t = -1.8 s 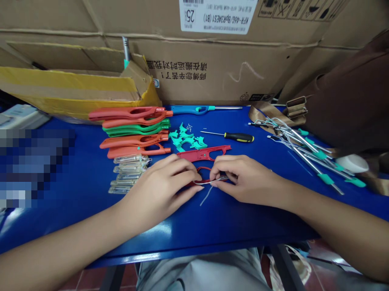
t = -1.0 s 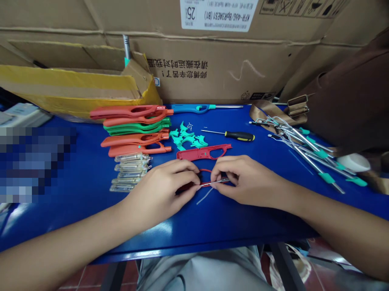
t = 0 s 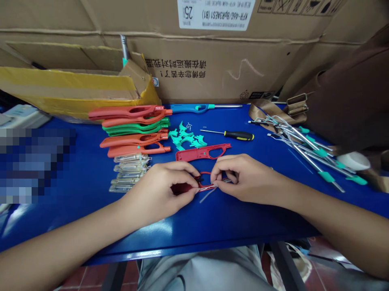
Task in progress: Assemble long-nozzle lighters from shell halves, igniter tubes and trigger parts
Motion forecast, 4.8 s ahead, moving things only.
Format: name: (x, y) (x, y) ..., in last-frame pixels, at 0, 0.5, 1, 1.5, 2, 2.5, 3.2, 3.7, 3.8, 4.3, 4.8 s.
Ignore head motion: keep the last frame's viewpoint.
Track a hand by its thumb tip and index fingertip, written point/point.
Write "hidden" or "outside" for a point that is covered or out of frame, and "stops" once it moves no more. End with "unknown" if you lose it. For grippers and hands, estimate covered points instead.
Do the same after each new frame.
red lighter shell half with metal nozzle tube: (200, 183) (199, 184) (199, 185) (200, 181) (200, 179) (199, 178) (199, 178) (199, 175) (198, 177) (196, 177) (200, 172)
left hand: (195, 189)/(201, 192) (194, 188)/(202, 193) (196, 193)/(202, 194) (193, 187)/(202, 189) (194, 185)/(201, 187) (195, 186)/(200, 188) (195, 185)/(200, 187) (195, 177)/(198, 176) (188, 164)/(191, 159) (174, 148)/(179, 143) (195, 185)/(201, 181)
right hand: (220, 181)/(215, 187) (219, 184)/(214, 189) (218, 183)/(215, 188) (218, 182)/(213, 185) (217, 182)/(212, 183) (215, 180)/(209, 184) (213, 183)/(205, 186) (218, 179)/(207, 181) (220, 179)/(208, 180) (214, 184)/(214, 186) (213, 184)/(213, 184)

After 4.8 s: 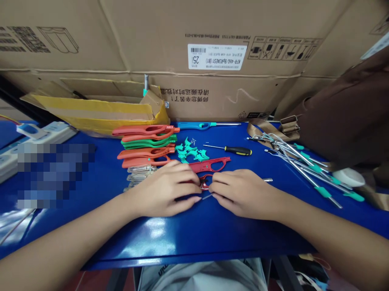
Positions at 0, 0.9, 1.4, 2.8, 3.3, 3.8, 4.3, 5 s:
teal plastic trigger: hidden hidden (202, 178) (211, 182) (208, 182) stops
left hand: (199, 195)/(204, 191) (180, 161)/(181, 159) (196, 179)/(195, 177) (196, 193)/(201, 185) (196, 190)/(202, 185) (197, 190)/(203, 184) (195, 193)/(200, 184) (196, 191)/(204, 179)
right hand: (215, 195)/(215, 196) (211, 199)/(214, 196) (214, 181)/(207, 173) (221, 183)/(220, 187) (218, 183)/(219, 189) (217, 182)/(217, 189) stops

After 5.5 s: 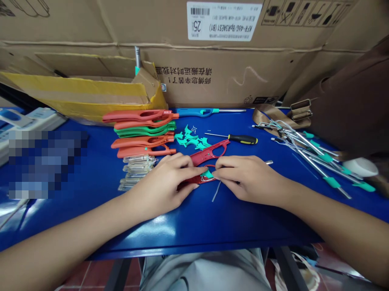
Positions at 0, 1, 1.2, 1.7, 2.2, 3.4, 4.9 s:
red lighter shell half with metal nozzle tube: (201, 177) (205, 177) (207, 176) (203, 184) (205, 182) (206, 180) (208, 182)
clear lighter gas tank: hidden hidden hidden hidden (139, 164) (148, 216) (196, 179)
left hand: (196, 182)/(210, 171) (196, 185)/(209, 174) (200, 185)/(211, 175) (158, 158)/(159, 159) (139, 158)/(138, 163) (134, 223)/(150, 225) (199, 183)/(210, 176)
right hand: (221, 176)/(216, 181) (217, 176)/(218, 180) (217, 177)/(221, 180) (214, 207)/(214, 189) (218, 193)/(218, 189) (217, 184)/(219, 186) (215, 179)/(214, 182)

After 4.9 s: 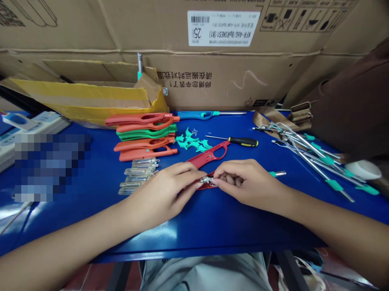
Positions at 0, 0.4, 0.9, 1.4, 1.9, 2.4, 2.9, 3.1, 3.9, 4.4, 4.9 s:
red lighter shell half with metal nozzle tube: (208, 185) (209, 185) (207, 182) (207, 182) (207, 179) (208, 177) (208, 177) (207, 183) stops
right hand: (216, 181)/(215, 185) (216, 182)/(214, 186) (220, 181)/(215, 183) (217, 181)/(208, 187) (216, 182)/(208, 188) (216, 184)/(210, 191) (216, 182)/(209, 189) (216, 176)/(211, 180) (215, 175)/(213, 180) stops

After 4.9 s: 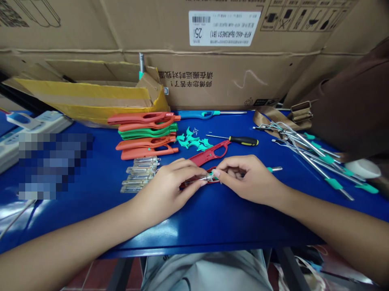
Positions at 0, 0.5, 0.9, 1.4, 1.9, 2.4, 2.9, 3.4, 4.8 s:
red lighter shell half with metal nozzle tube: (208, 180) (208, 180) (207, 179) (207, 180) (207, 174) (205, 177) (205, 175) (205, 174) (208, 172)
clear lighter gas tank: (198, 179) (197, 178) (197, 178) (196, 177) (196, 180) (192, 179) (191, 176) (192, 176) hidden
left hand: (205, 181)/(211, 176) (202, 180)/(209, 175) (202, 180)/(209, 176) (201, 180)/(208, 175) (202, 182)/(209, 178) (195, 182)/(202, 176) (196, 178)/(199, 178) (194, 178)/(198, 178) (195, 183)/(214, 177)
right hand: (215, 173)/(215, 180) (217, 174)/(215, 178) (217, 176)/(213, 179) (217, 175)/(213, 178) (215, 179)/(211, 182) (216, 183)/(209, 172) (216, 190)/(203, 177) (216, 196)/(201, 175) (225, 173)/(223, 178)

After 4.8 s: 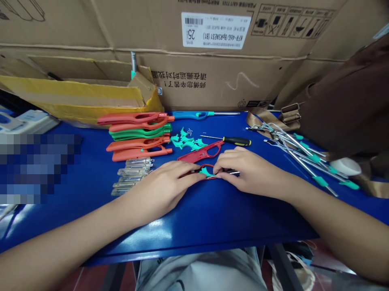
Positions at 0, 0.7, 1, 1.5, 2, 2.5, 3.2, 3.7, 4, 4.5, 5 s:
right hand: (218, 173)/(216, 178) (219, 172)/(217, 175) (220, 174)/(219, 177) (217, 175)/(220, 176) (217, 178)/(221, 180) (219, 178)/(221, 182) (220, 179)/(222, 182) (217, 180)/(223, 182) (217, 179)/(224, 182) (216, 180)/(217, 182) (216, 179)/(217, 183)

